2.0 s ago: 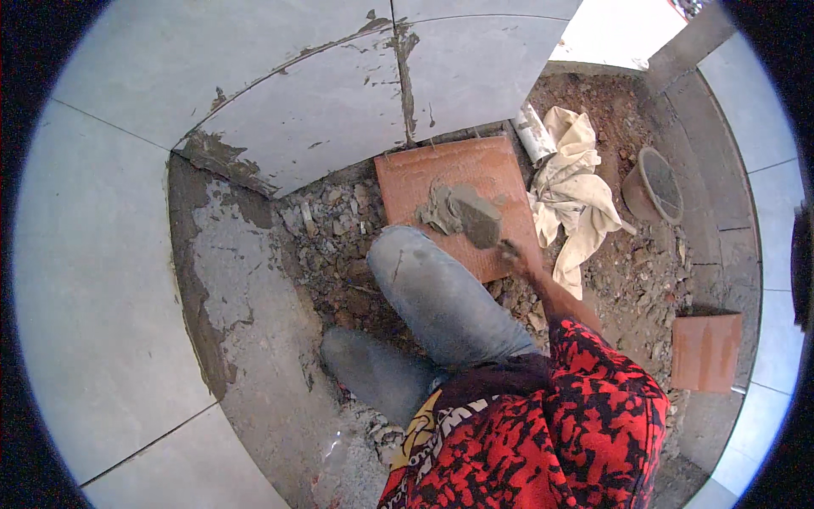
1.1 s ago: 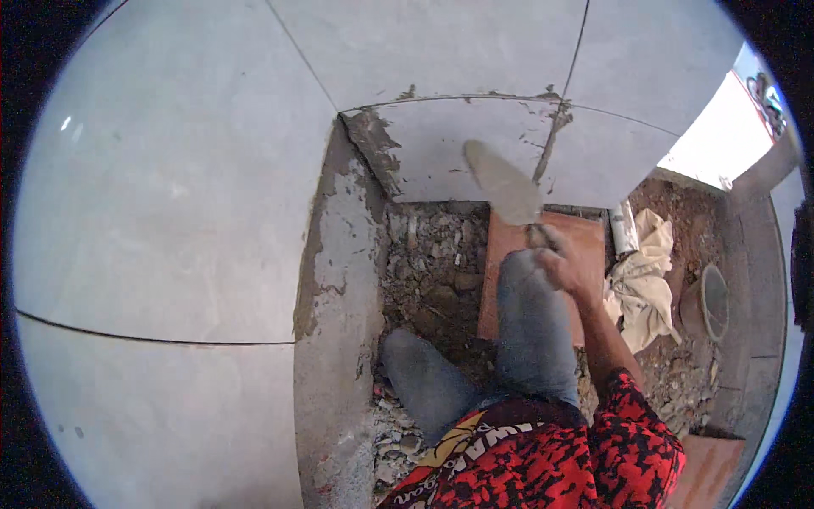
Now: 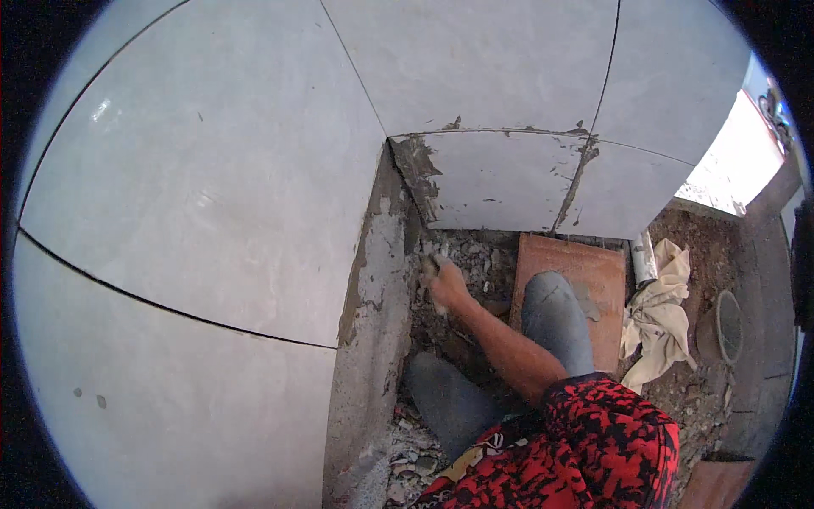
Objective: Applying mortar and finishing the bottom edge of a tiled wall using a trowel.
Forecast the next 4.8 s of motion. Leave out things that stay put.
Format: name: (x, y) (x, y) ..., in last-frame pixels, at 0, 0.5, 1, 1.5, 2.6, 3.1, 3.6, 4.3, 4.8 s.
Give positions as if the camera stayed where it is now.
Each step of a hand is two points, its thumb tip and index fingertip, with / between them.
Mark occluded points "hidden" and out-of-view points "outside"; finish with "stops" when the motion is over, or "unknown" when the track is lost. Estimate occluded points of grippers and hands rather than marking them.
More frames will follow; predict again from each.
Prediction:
pointed steel trowel with wooden handle: (415, 235) (388, 233) (417, 236) (444, 231) (444, 216) (403, 217) (417, 240) (515, 197) (609, 328)
right hand: (423, 277)/(432, 259) (411, 281)/(418, 248) (440, 277)/(444, 254) (477, 250)/(476, 235) (470, 253)/(472, 235) (411, 260)/(420, 237) (431, 272)/(439, 258) (534, 254)/(538, 231) (605, 361)/(616, 349)

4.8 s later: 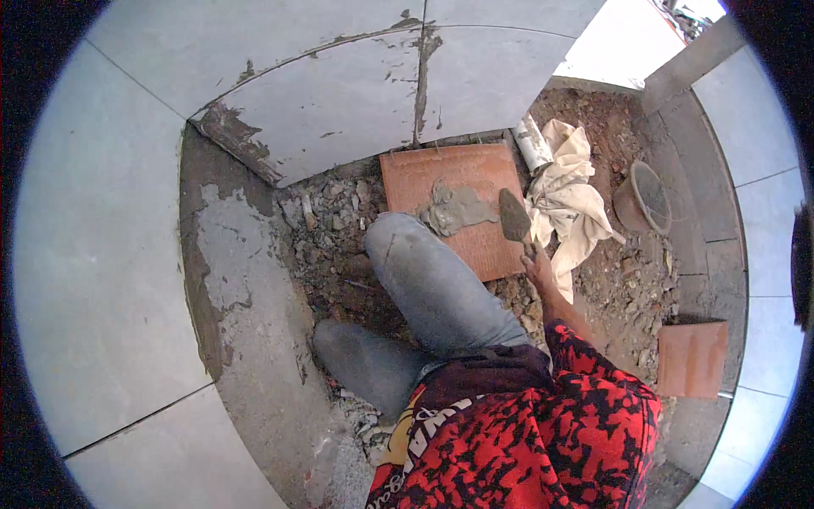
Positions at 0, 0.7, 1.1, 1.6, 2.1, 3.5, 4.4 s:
pointed steel trowel with wooden handle: (516, 224) (470, 266) (452, 218) (389, 154) (291, 213) (270, 203) (209, 182)
right hand: (523, 259)/(532, 244) (498, 293)/(496, 278) (468, 251)/(469, 237) (426, 191)/(424, 169) (322, 243)/(326, 221) (291, 228)/(297, 214) (239, 222)/(243, 184)

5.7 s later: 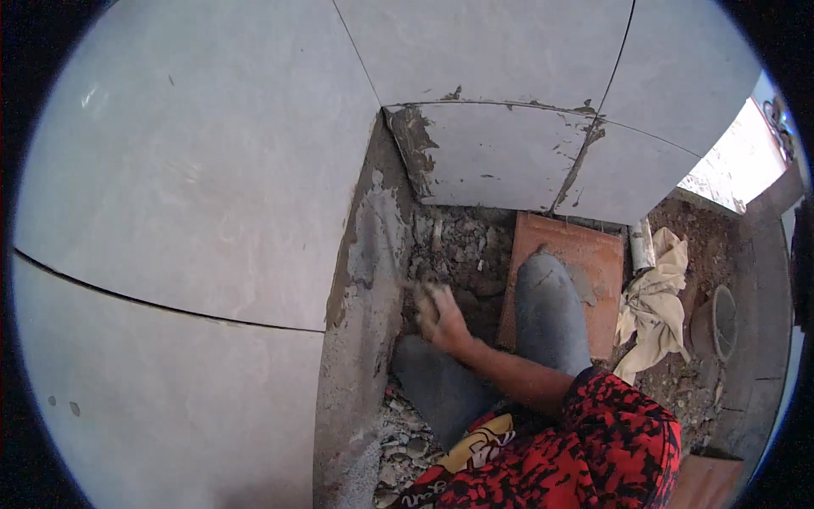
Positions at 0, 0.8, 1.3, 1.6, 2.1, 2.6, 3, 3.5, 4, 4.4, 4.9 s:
pointed steel trowel with wooden handle: (396, 265) (540, 190) (537, 260) (568, 277) (525, 271) (450, 265) (447, 231) (425, 253) (415, 262) (418, 256) (430, 224)
left hand: outside outside (332, 502)/(301, 487) (467, 328)/(455, 310) (494, 331)/(476, 318) (484, 349)/(460, 337) (469, 350)/(452, 335) (470, 352)/(454, 340) (464, 354)/(448, 342) stops
right hand: (420, 317)/(423, 286) (561, 256)/(563, 228) (564, 301)/(569, 282) (582, 301)/(585, 291) (543, 314)/(544, 297) (462, 300)/(467, 282) (436, 279)/(443, 259) (427, 288)/(431, 272) (423, 294)/(426, 279) (430, 282)/(433, 279) (429, 274)/(430, 264)

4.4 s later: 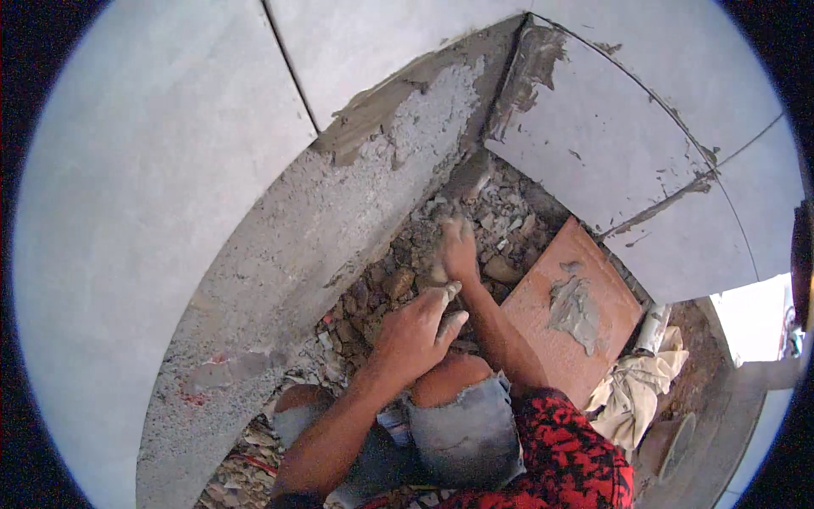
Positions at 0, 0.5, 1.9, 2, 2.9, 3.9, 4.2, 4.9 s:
pointed steel trowel with wooden handle: (466, 182) (508, 153) (509, 164) (476, 177) (495, 175) (483, 241) (490, 265) (624, 304)
left hand: (472, 316)/(459, 288) (465, 320)/(450, 290) (470, 317)/(457, 287) (474, 318)/(461, 288) (464, 317)/(452, 288) (481, 319)/(463, 291) (493, 340)/(481, 313) (488, 343)/(478, 320)
right hand: (461, 217)/(463, 218) (472, 203)/(476, 197) (483, 207)/(497, 199) (458, 216)/(479, 202) (463, 215)/(468, 206) (481, 286)/(479, 277) (503, 315)/(504, 301) (626, 344)/(634, 334)

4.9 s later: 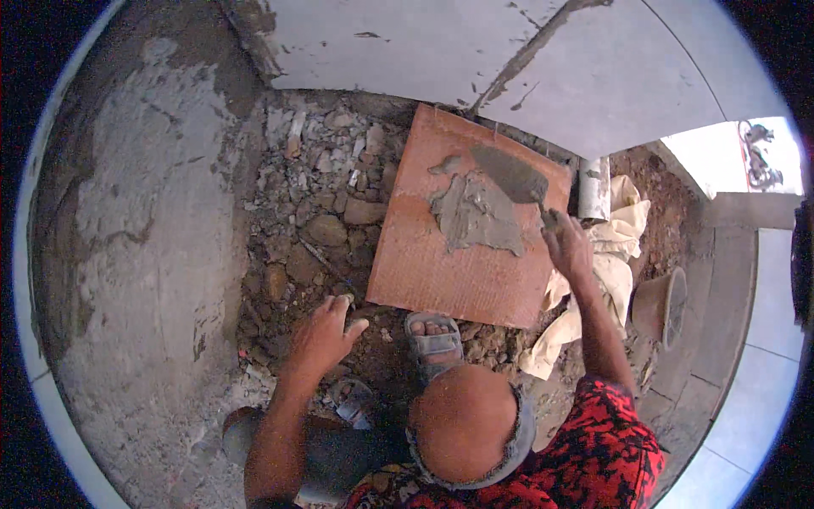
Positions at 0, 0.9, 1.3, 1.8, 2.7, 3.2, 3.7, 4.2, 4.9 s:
pointed steel trowel with wooden handle: (521, 182) (508, 223) (525, 222) (537, 209) (483, 250) (514, 230) (458, 224) (285, 321) (246, 413)
left hand: (361, 323)/(342, 298) (358, 302)/(342, 281) (357, 298)/(340, 279) (353, 297)/(336, 281) (364, 301)/(345, 285) (376, 296)/(356, 273) (378, 322)/(358, 309) (364, 357)/(316, 327) outside
right hand: (545, 230)/(552, 214) (552, 246)/(553, 235) (548, 258)/(554, 244) (555, 240)/(562, 223) (501, 287)/(502, 274) (517, 275)/(521, 269) (476, 264)/(478, 250) (332, 319)/(316, 292) (285, 423)/(269, 407)

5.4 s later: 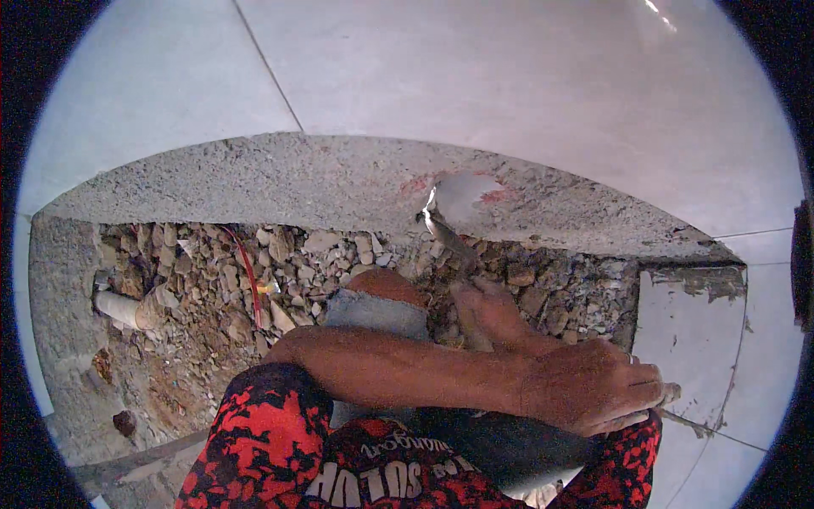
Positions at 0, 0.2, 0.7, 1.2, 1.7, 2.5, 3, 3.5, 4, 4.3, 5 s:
pointed steel trowel with wooden handle: (454, 247) (442, 242) (462, 239) (453, 273) (521, 284) (554, 444) (550, 445) (529, 458) (551, 423) (536, 417) (675, 285)
left hand: (638, 422)/(661, 395) (629, 418)/(654, 387) (632, 431)/(658, 397) (628, 438)/(657, 405) (617, 421)/(651, 390) (556, 351)/(565, 327) (529, 359)/(538, 335) (535, 349)/(547, 331) (534, 353)/(548, 332) (533, 352)/(545, 333) (530, 353)/(539, 325)
right hand: (458, 287)/(458, 282) (452, 277)/(450, 295) (496, 284)/(483, 292) (447, 313)/(461, 298) (543, 335)/(554, 315) (526, 451)/(535, 457) (520, 450)/(528, 458) (505, 464)/(508, 468) (528, 437)/(533, 438) (515, 437)/(517, 432) (637, 306)/(642, 292)

